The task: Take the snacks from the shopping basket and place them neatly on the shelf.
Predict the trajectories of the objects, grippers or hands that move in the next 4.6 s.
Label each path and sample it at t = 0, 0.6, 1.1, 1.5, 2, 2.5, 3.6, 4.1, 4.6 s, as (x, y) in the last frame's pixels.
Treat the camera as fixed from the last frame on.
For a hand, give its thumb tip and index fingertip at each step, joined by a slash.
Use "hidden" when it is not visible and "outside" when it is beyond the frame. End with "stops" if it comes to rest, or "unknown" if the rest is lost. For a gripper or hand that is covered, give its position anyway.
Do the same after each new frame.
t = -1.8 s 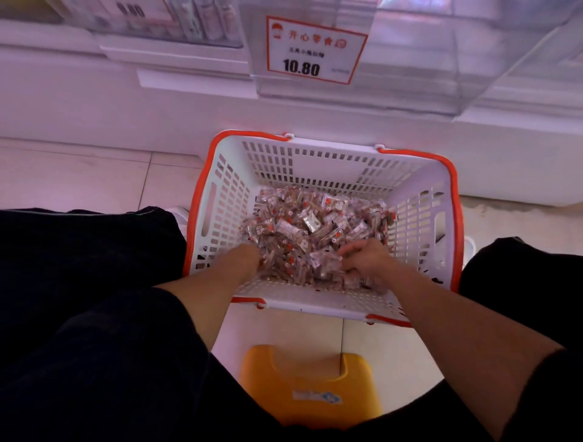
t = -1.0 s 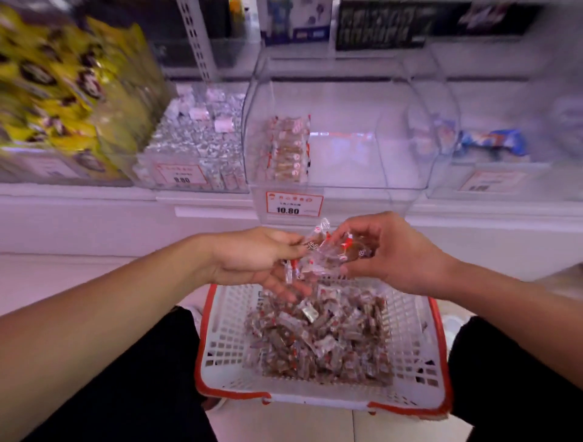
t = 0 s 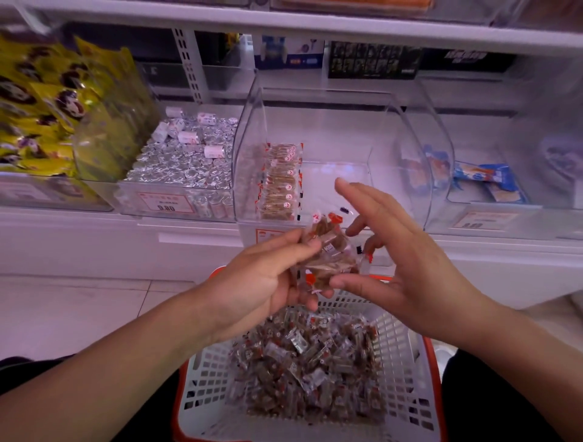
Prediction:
clear plastic bin with 10.80 price tag: (333, 175) (333, 175) (333, 175) (333, 175) (357, 202) (361, 214) (358, 215) (337, 179) (337, 179)
handful of clear-wrapped brown snacks: (328, 255) (320, 245) (311, 243) (312, 237) (287, 204) (272, 209) (275, 226) (275, 214) hidden
left hand: (324, 244)/(343, 242) (307, 208)/(328, 223) (311, 223)/(314, 218) (311, 208)/(318, 195) (247, 183)/(230, 188) (250, 179)/(233, 186) (249, 176)/(233, 185) (242, 315)/(227, 318) (276, 409)/(267, 384)
right hand: (333, 277)/(336, 186) (319, 267)/(332, 229) (305, 262)/(301, 210) (312, 262)/(303, 220) (282, 214)/(288, 201) (262, 219)/(265, 200) (262, 227)/(264, 205) (313, 243)/(303, 236) (328, 416)/(336, 395)

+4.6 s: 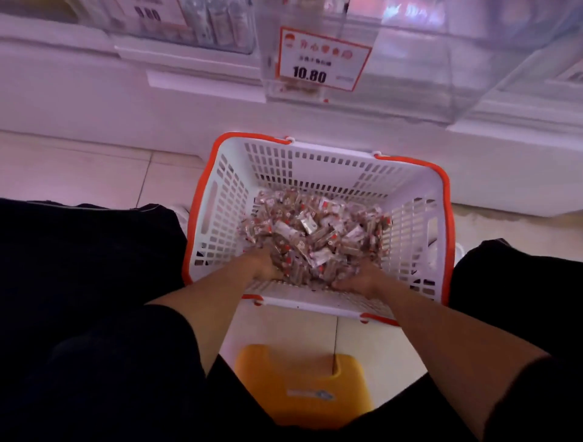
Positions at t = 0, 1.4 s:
left hand: (282, 277)/(274, 257) (291, 285)/(288, 273)
right hand: (331, 287)/(341, 273) (334, 263)/(330, 255)

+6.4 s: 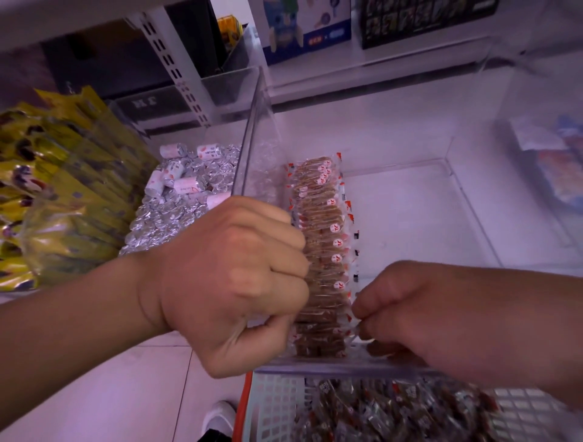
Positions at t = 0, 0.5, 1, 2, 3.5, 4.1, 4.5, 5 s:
clear plastic bin with 10.80 price tag: hidden (401, 199) (401, 185) (395, 195) (404, 179) stops
handful of clear-wrapped brown snacks: hidden (316, 307) (317, 294) hidden hidden hidden hidden hidden
handful of clear-wrapped brown snacks: hidden hidden hidden hidden (375, 422) outside outside outside

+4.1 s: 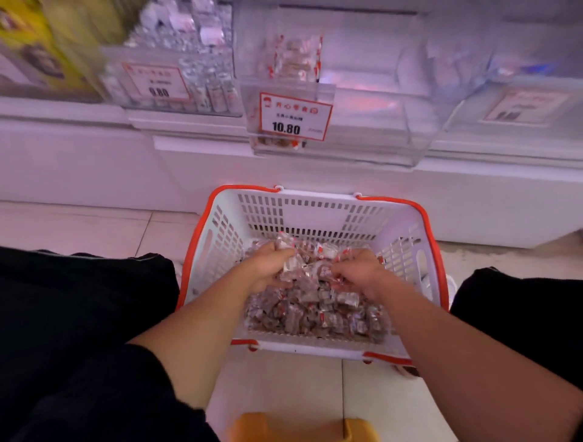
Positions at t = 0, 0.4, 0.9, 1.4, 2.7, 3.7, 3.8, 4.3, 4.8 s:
clear plastic bin with 10.80 price tag: (351, 77) (351, 77) (351, 77) (351, 77) (360, 93) (359, 80) (348, 92) stops
handful of clear-wrapped brown snacks: (308, 267) (328, 175) (327, 72) (338, 108) (336, 59) stops
left hand: (299, 249)/(292, 249) (332, 131)/(337, 187) (328, 45)/(374, 70) (333, 121)/(353, 129) (244, 55)/(242, 79) (259, 45)/(247, 56) (257, 13)/(228, 20) (276, 289)/(262, 272) (301, 314)/(289, 283)
right hand: (325, 275)/(332, 267) (338, 195)/(334, 176) (362, 59)/(338, 10) (342, 129)/(335, 31) (324, 65)/(351, 47) (337, 45)/(356, 24) outside (327, 325)/(332, 297) (315, 326)/(328, 297)

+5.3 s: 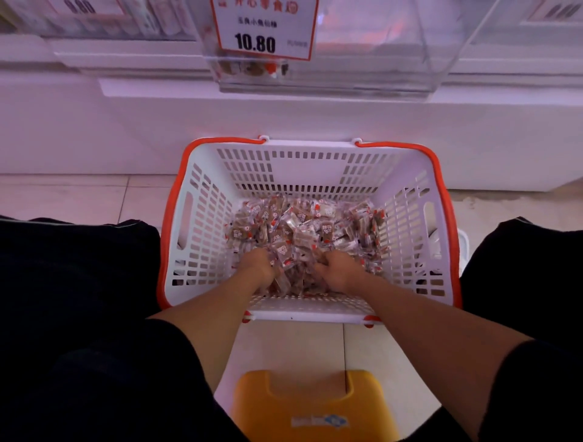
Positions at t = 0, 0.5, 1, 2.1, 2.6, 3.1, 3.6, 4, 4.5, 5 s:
clear plastic bin with 10.80 price tag: (337, 36) (337, 36) (337, 36) (337, 36) (337, 36) (337, 36) (337, 36) outside outside outside
handful of clear-wrapped brown snacks: (296, 267) (303, 254) (321, 136) (335, 119) (325, 63) (329, 36) outside outside stops
left hand: (280, 269)/(272, 267) (291, 265)/(287, 255) (277, 125)/(307, 101) (351, 76)/(352, 68) outside/(348, 18) outside outside outside outside (255, 252)/(252, 236)
right hand: (312, 264)/(321, 277) (318, 260)/(322, 266) (354, 147)/(362, 163) (322, 167)/(348, 101) (333, 46)/(310, 20) (322, 56)/outside outside outside outside (322, 253)/(322, 244)

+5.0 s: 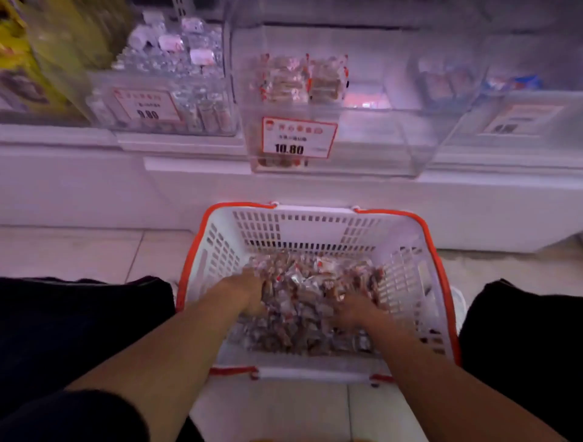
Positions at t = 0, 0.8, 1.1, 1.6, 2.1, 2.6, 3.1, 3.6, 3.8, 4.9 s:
clear plastic bin with 10.80 price tag: (346, 91) (346, 91) (346, 91) (346, 91) (346, 91) (346, 91) (346, 91) (356, 96) (356, 98) (342, 124)
handful of clear-wrapped brown snacks: hidden (312, 307) (313, 302) (313, 256) (318, 145) (332, 176) (332, 60) (333, 95) (328, 93) hidden
left hand: (264, 309)/(260, 292) (292, 303)/(278, 304) (289, 306)/(279, 307) (305, 256)/(304, 256) (347, 181)/(354, 162) (332, 236)/(336, 178) (256, 66)/(230, 73) (250, 82)/(237, 92) (251, 82)/(238, 90) (297, 319)/(270, 310)
right hand: (326, 311)/(326, 301) (336, 300)/(335, 305) (331, 303)/(328, 285) (330, 273)/(318, 254) (342, 170)/(338, 123) (332, 208)/(315, 149) (347, 65)/(357, 58) (337, 106)/(352, 72) (329, 101)/(334, 95) (318, 336)/(335, 315)

